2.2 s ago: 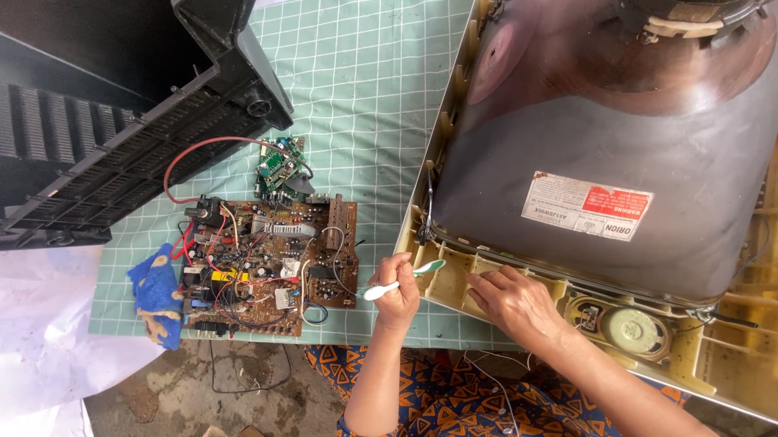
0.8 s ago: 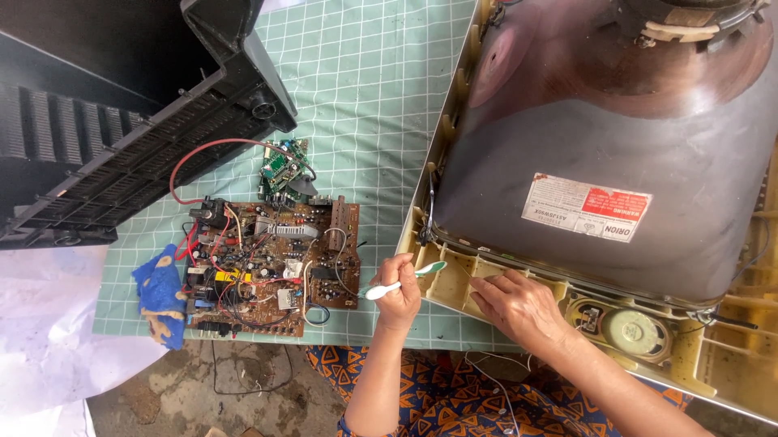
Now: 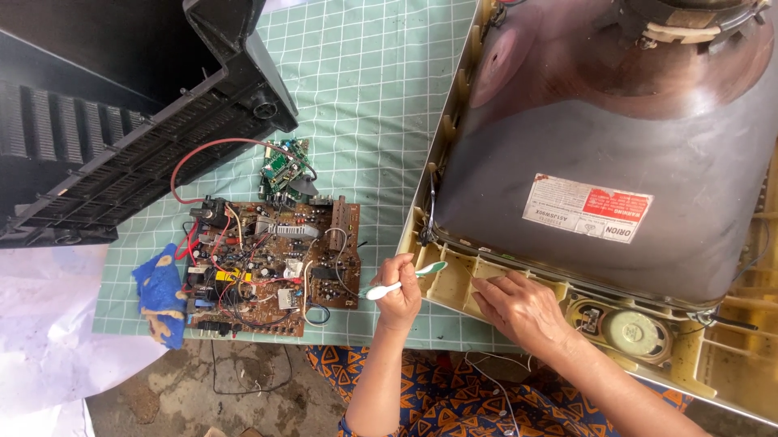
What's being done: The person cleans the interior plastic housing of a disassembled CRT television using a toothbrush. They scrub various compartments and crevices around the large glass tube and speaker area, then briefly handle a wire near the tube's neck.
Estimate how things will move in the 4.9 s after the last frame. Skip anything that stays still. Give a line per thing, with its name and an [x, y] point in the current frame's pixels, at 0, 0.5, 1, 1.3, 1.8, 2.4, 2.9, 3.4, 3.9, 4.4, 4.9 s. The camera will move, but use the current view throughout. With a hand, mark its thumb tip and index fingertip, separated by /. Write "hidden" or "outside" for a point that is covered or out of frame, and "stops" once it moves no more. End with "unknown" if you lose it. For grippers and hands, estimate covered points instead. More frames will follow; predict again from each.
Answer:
right hand: [477, 293]/[476, 286] [478, 290]/[476, 283] [476, 291]/[474, 283] [478, 290]/[476, 282] [478, 289]/[476, 281] [478, 291]/[475, 283] [477, 290]/[475, 281] [477, 290]/[475, 282] [477, 289]/[476, 280] [488, 302]/[486, 280] [495, 306]/[493, 292]

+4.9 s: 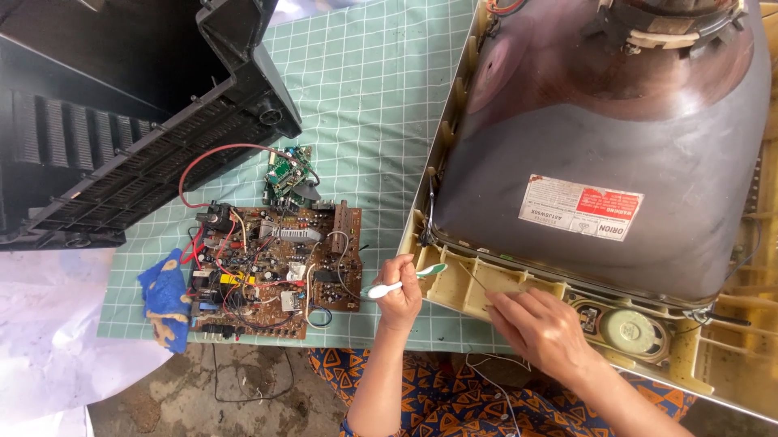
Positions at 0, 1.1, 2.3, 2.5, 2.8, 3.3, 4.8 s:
white and green toothbrush: [407, 280] [431, 424] [464, 418] [475, 417] [498, 426] outside [460, 435]
small red-handled screwdriver: [485, 289] [559, 434] [556, 424] [560, 426] [563, 422] [559, 427] outside
left hand: [409, 263]/[411, 255] [433, 398]/[444, 394] [461, 397]/[469, 389] [476, 397]/[482, 393] [502, 409]/[508, 411] [514, 427]/[517, 428] [462, 416]/[471, 410]
right hand: [495, 307]/[494, 293] outside [571, 436]/[568, 428] outside/[568, 429] outside/[577, 429] outside/[569, 431] outside

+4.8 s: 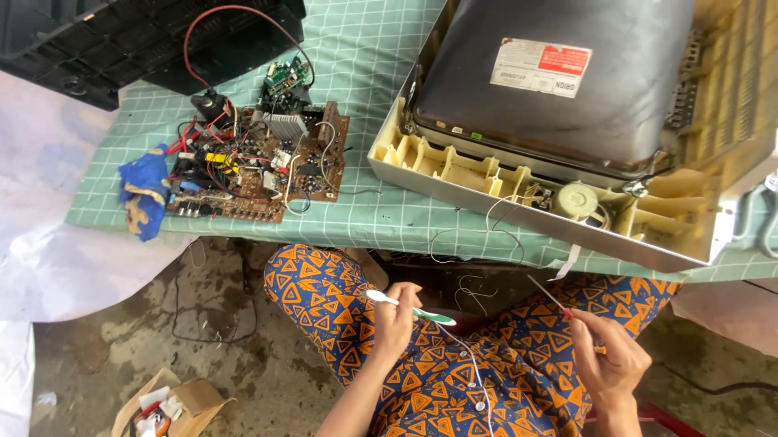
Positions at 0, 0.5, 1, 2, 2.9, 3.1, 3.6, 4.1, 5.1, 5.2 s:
white and green toothbrush: [410, 310] [398, 311] [391, 312] [394, 314] [410, 317] [414, 317] [427, 294] [410, 226] [384, 151] [387, 152]
small red-handled screwdriver: [563, 310] [573, 307] hidden hidden hidden hidden [585, 272] [587, 231] [460, 156] [457, 159]
left hand: [413, 290]/[423, 290] [396, 291]/[408, 291] [391, 293]/[402, 292] [393, 295]/[404, 294] [411, 296]/[422, 298] [417, 297]/[427, 299] [428, 276]/[439, 277] [412, 204]/[425, 205] [396, 134]/[399, 130] [397, 137]/[401, 130]
right hand: [576, 320]/[577, 311] [587, 312]/[588, 306] [603, 265]/[609, 260] [600, 261]/[607, 255] [601, 263]/[607, 257] [599, 265]/[604, 257] [605, 280]/[609, 282] [610, 232]/[604, 239] [467, 169]/[466, 157] [462, 175]/[462, 161]

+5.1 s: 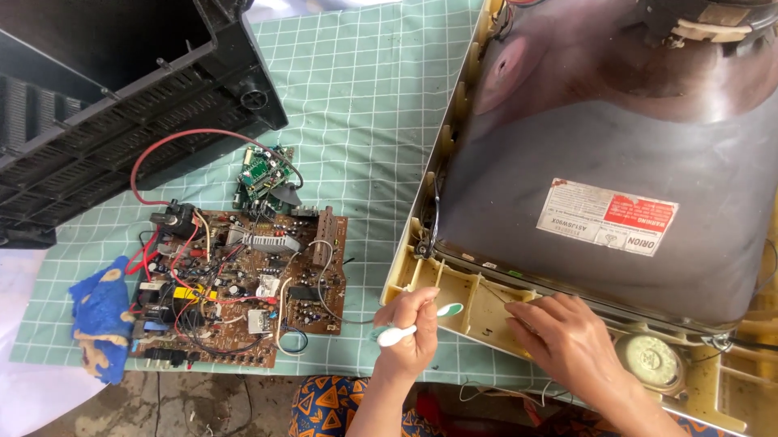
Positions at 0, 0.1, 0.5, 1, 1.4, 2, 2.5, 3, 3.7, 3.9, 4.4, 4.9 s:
white and green toothbrush: [419, 324] [421, 319] [421, 313] [392, 332] [320, 334] [323, 334] [320, 328] [322, 325] [331, 328] [331, 328] [334, 324] [319, 328]
small red-handled screwdriver: [504, 303] [499, 302] [517, 306] [543, 335] [515, 319] [469, 294] [462, 285] [419, 288] [433, 267] [436, 263] [441, 264] [470, 286]
left hand: [433, 301]/[435, 291] [432, 297]/[435, 287] [431, 289]/[433, 280] [397, 308]/[401, 297] [286, 325]/[301, 310] [292, 325]/[308, 305] [295, 315]/[304, 297] [311, 309]/[313, 292] [318, 318]/[322, 297] [320, 317]/[321, 301] [322, 326]/[333, 311] [278, 331]/[303, 318]
right hand: [515, 321]/[513, 307] [508, 324]/[506, 306] [532, 326]/[526, 308] [553, 355]/[553, 339] [504, 401]/[501, 405] [483, 306]/[479, 300] [478, 294]/[472, 283] [437, 303]/[425, 288] [445, 280]/[437, 268] [448, 273]/[442, 261] [451, 273]/[448, 265] [483, 272]/[493, 287]

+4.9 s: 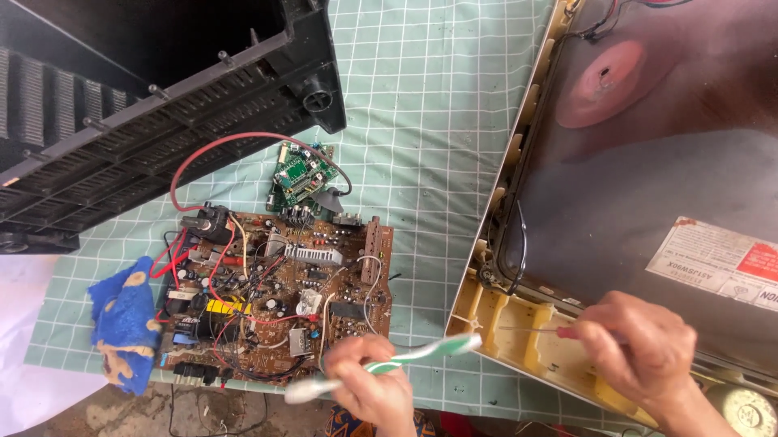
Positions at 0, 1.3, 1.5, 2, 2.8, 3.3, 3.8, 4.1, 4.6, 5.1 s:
white and green toothbrush: [384, 367] [368, 377] [369, 375] [372, 376] [372, 372] [365, 375] [361, 376] [360, 375] [366, 375] [390, 380]
small red-handled screwdriver: [558, 331] hidden hidden hidden hidden [526, 293] [497, 302] [541, 307] hidden hidden
left hand: [340, 369]/[364, 353] [340, 366]/[349, 353] [341, 365]/[350, 351] [347, 367]/[356, 355] [347, 362]/[357, 351] [338, 367]/[351, 356] [331, 366]/[345, 357] [330, 366]/[344, 355] [336, 365]/[349, 354] [369, 365]/[386, 365]
right hand: [578, 319]/[584, 334] [472, 304]/[484, 301] [477, 304]/[486, 300] [515, 299]/[529, 310] [505, 308]/[512, 307] [535, 297]/[543, 303] [514, 309]/[513, 300] [557, 305]/[560, 306] [556, 319]/[563, 321] [548, 312]/[560, 314]

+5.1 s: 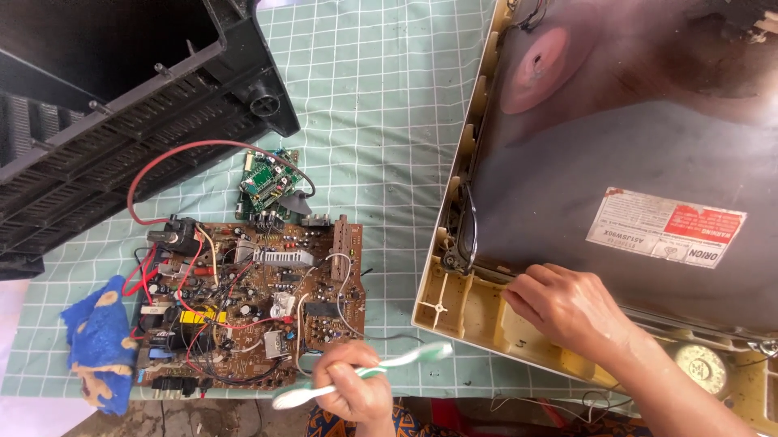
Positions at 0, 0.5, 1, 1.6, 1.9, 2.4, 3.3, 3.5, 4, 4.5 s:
white and green toothbrush: [362, 374] [428, 364] [424, 355] stops
small red-handled screwdriver: hidden hidden hidden [488, 295] hidden hidden hidden hidden [515, 288] hidden
left hand: [341, 361]/[358, 359] [437, 338]/[444, 319] [427, 326]/[437, 316] [420, 322]/[431, 323] [419, 327]/[429, 327] stops
right hand: [512, 292]/[524, 293] [508, 300]/[518, 297] [509, 304]/[519, 307] [496, 306]/[499, 298] [522, 298]/[529, 302] [516, 293]/[523, 297] [513, 295]/[520, 299] [512, 293]/[519, 295] [525, 289]/[528, 294] [511, 297]/[519, 301]

